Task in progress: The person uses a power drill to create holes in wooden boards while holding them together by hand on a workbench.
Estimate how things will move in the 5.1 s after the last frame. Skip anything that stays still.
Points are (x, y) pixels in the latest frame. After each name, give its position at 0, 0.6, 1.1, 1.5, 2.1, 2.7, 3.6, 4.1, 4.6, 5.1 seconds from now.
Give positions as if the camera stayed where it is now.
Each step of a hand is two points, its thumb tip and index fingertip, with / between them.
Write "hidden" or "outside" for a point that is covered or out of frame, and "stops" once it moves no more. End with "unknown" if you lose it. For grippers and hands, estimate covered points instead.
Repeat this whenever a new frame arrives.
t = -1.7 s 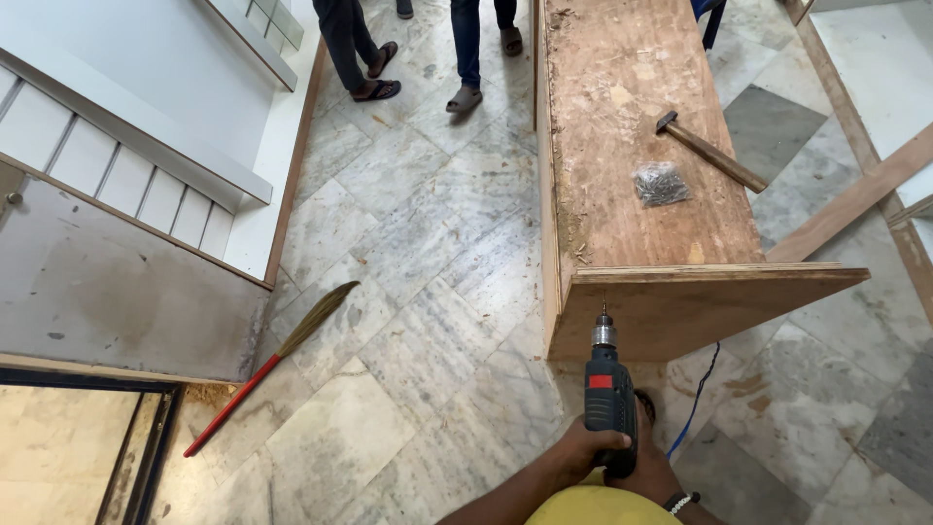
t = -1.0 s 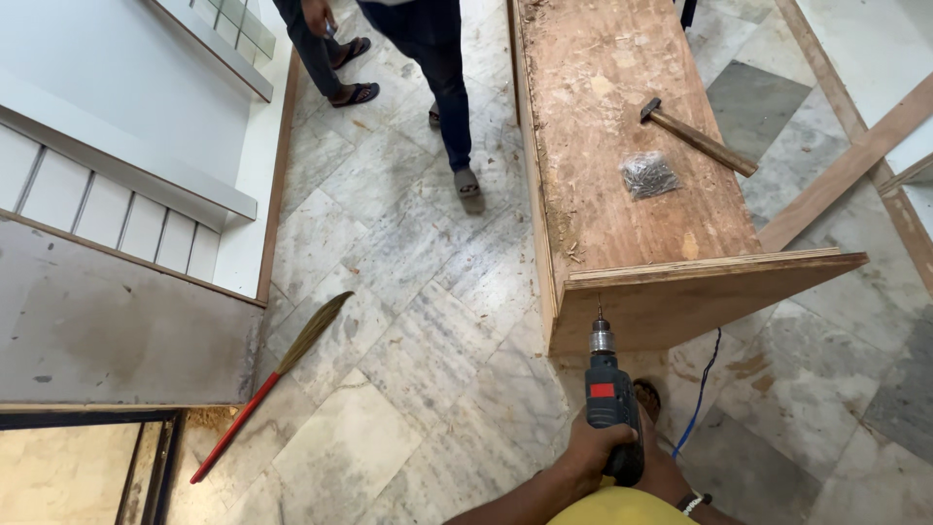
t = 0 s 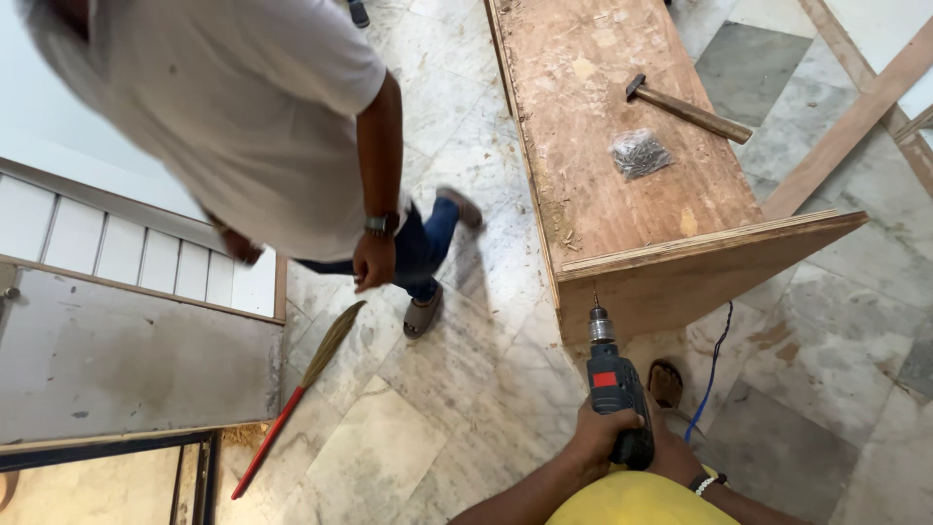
dark corded power drill: (612, 391) (612, 391) (612, 389) (612, 391) (609, 392) (608, 392) (612, 401) (612, 418) (614, 409) (609, 409)
left hand: (637, 420)/(627, 393) (636, 419)/(624, 394) (636, 418)/(623, 392) (635, 419)/(623, 394) (630, 420)/(622, 393) (631, 424)/(620, 395) (633, 429)/(623, 398) (635, 444)/(621, 410) (635, 434)/(621, 399) (630, 431)/(618, 398)
right hand: (619, 461)/(645, 382) (615, 467)/(640, 378) (615, 463)/(640, 378) (615, 464)/(638, 379) (612, 467)/(636, 381) (610, 467)/(634, 383) (613, 469)/(642, 394) (613, 489)/(639, 421) (616, 482)/(642, 411) (618, 474)/(641, 408)

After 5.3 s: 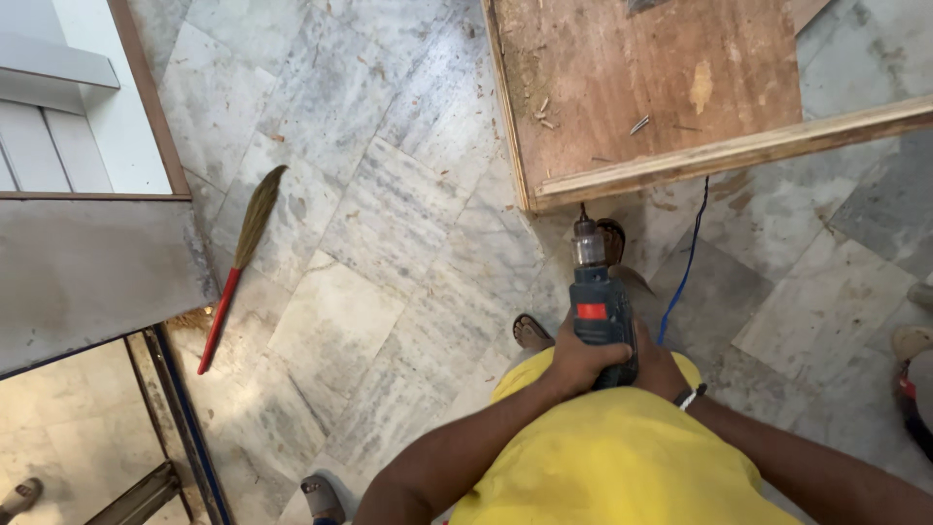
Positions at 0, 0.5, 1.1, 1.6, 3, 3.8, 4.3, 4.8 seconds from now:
dark corded power drill: (599, 316) (600, 294) (606, 302) (610, 293) (607, 303) outside outside outside
left hand: (626, 350)/(608, 310) (630, 334)/(607, 295) (642, 338)/(613, 296) (639, 330)/(617, 292) (639, 329)/(641, 312) (725, 229)/(720, 158) (606, 142)/(583, 118) (613, 132)/(587, 95)
right hand: (602, 375)/(627, 305) (612, 374)/(623, 321) (624, 374)/(630, 325) (616, 367)/(634, 300) (643, 376)/(653, 292) (900, 305)/(881, 235) outside (770, 5)/outside

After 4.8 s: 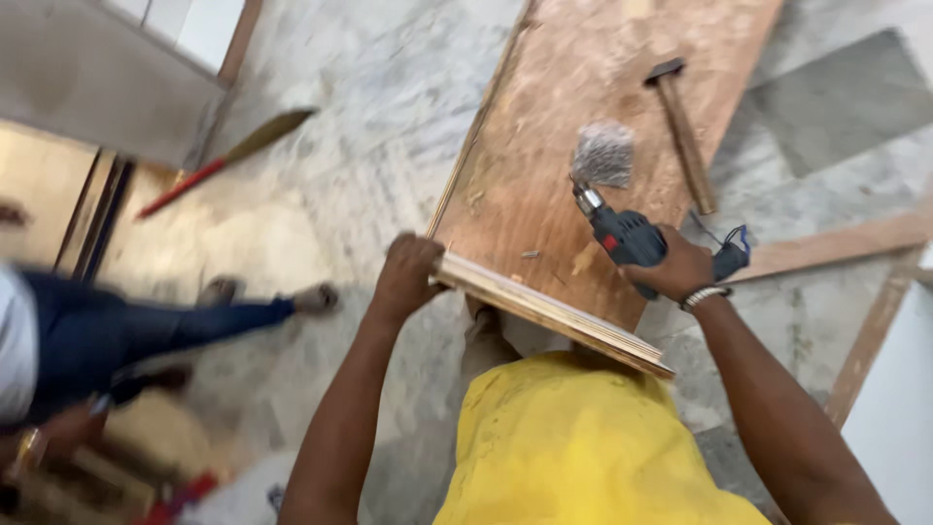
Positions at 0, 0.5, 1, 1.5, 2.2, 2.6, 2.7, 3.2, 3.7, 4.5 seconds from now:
dark corded power drill: (631, 238) (612, 223) stops
wooden-handled hammer: (684, 139) (684, 139) (684, 79) (704, 80) (519, 233) (520, 226) (519, 230) (517, 224) (531, 217) (664, 129)
left hand: (452, 286)/(442, 251) (449, 245)/(407, 259) (443, 246)/(416, 256) (421, 246)/(424, 242) (416, 244)/(414, 239) (417, 240)/(417, 236) (417, 239)/(416, 235) (416, 237)/(415, 234) (418, 236)/(415, 235) (417, 250)/(415, 247)
right hand: (624, 280)/(652, 234) (614, 251)/(633, 202) (673, 134)/(704, 92) (712, 97)/(692, 107) (543, 234)/(527, 232) (543, 231)/(527, 231) (543, 231)/(527, 228) (540, 229)/(524, 231) (559, 224)/(545, 227) (681, 163)/(680, 125)

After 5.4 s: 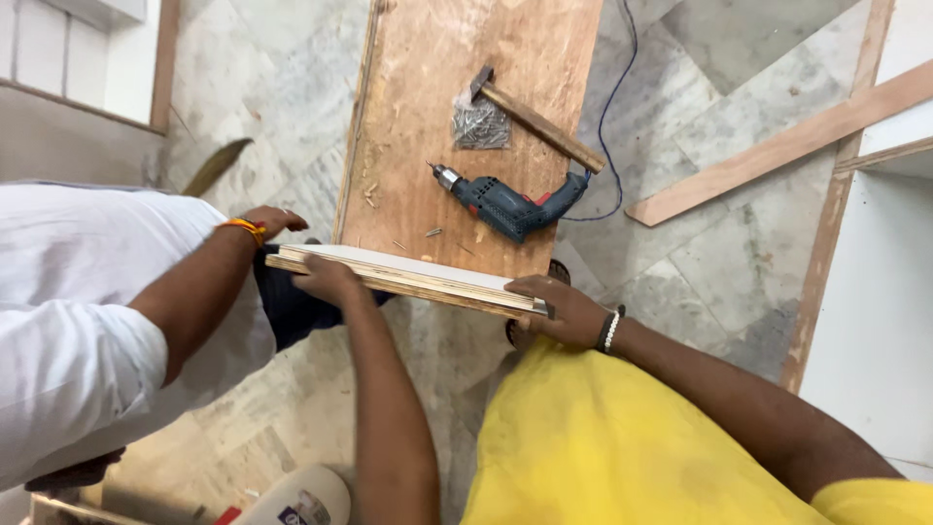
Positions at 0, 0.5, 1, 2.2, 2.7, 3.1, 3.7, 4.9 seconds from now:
long white laminated plywood strip: (787, 146) (787, 146) (787, 146) (813, 130) (682, 140) (626, 100) (660, 88) outside
left hand: (305, 253)/(298, 262) (592, 280)/(569, 257) (584, 320)/(573, 309) (403, 524)/(400, 502) (302, 267)/(307, 258) (595, 138)/(544, 100) (759, 38)/(760, 81) (852, 162)/(822, 63)
right hand: (524, 315)/(513, 286) (664, 218)/(652, 221) (712, 188)/(714, 177) (835, 177)/(824, 177) (754, 129)/(728, 133) (689, 69)/(672, 85) (697, 75)/(673, 101) outside

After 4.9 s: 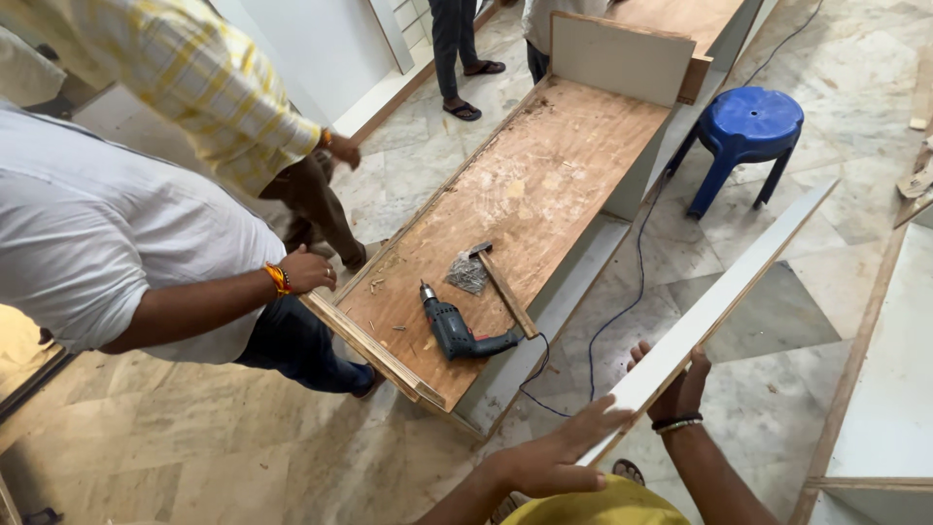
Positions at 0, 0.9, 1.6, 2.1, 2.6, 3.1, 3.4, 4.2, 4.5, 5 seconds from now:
long white laminated plywood strip: (707, 318) (698, 288) (734, 327) (661, 234) (578, 263) (522, 323) (532, 364) (510, 414) (498, 409) (448, 394)
left hand: (604, 483)/(624, 412) (593, 467)/(595, 393) (607, 394)/(607, 376) (598, 234)/(622, 226) (598, 298)/(603, 307) (558, 362)/(563, 372) (532, 370)/(544, 384) (477, 424)/(494, 436) (388, 403)/(393, 418) (355, 339)/(343, 356)
right hand: (700, 350)/(653, 342) (687, 303)/(666, 285) (711, 326)/(730, 297) (714, 459)/(733, 395) (694, 472)/(690, 454) (644, 413)/(653, 437) (637, 434)/(650, 467) (560, 467)/(576, 491) (543, 449)/(563, 476) (500, 428)/(524, 446)

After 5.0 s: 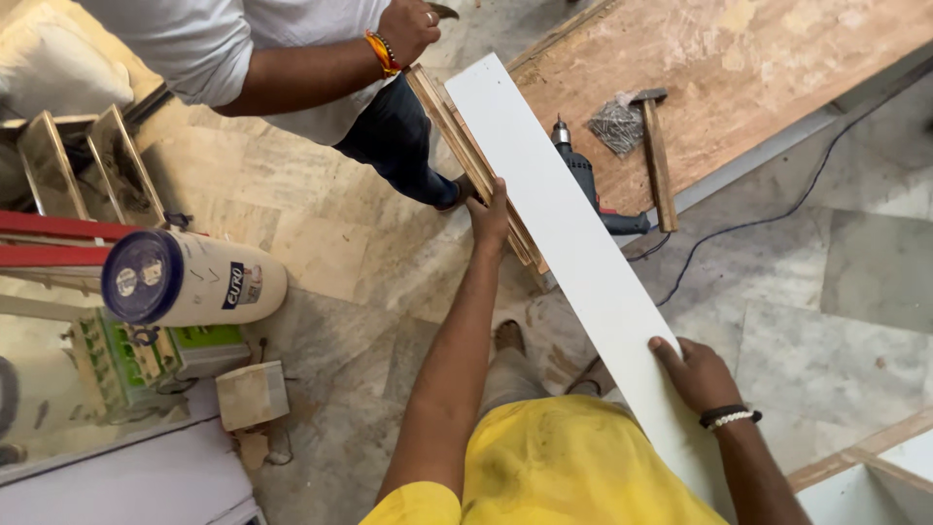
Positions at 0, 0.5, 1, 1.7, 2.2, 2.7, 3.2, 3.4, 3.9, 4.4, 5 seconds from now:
long white laminated plywood strip: (590, 277) (570, 252) (571, 250) (564, 252) (560, 233) (538, 221) (531, 211) (522, 202) (550, 224) (544, 236) (559, 253)
left hand: (502, 182)/(474, 192) (493, 186)/(485, 191) (484, 184)/(477, 194) (472, 162)/(464, 171) (488, 171)/(481, 180) (473, 166)/(466, 174) (474, 162)/(466, 170) (473, 165)/(461, 170) (466, 175)/(455, 181) (463, 66)/(432, 34) (466, 59)/(444, 67)
right hand: (656, 341)/(666, 361) (652, 335)/(670, 349) (647, 335)/(673, 353) (616, 298)/(638, 313) (556, 242)/(582, 234) (509, 212)/(522, 166) (492, 223)/(507, 173) (492, 216)/(501, 171) (482, 217)/(492, 157) (477, 215)/(491, 153) (477, 210)/(499, 149)

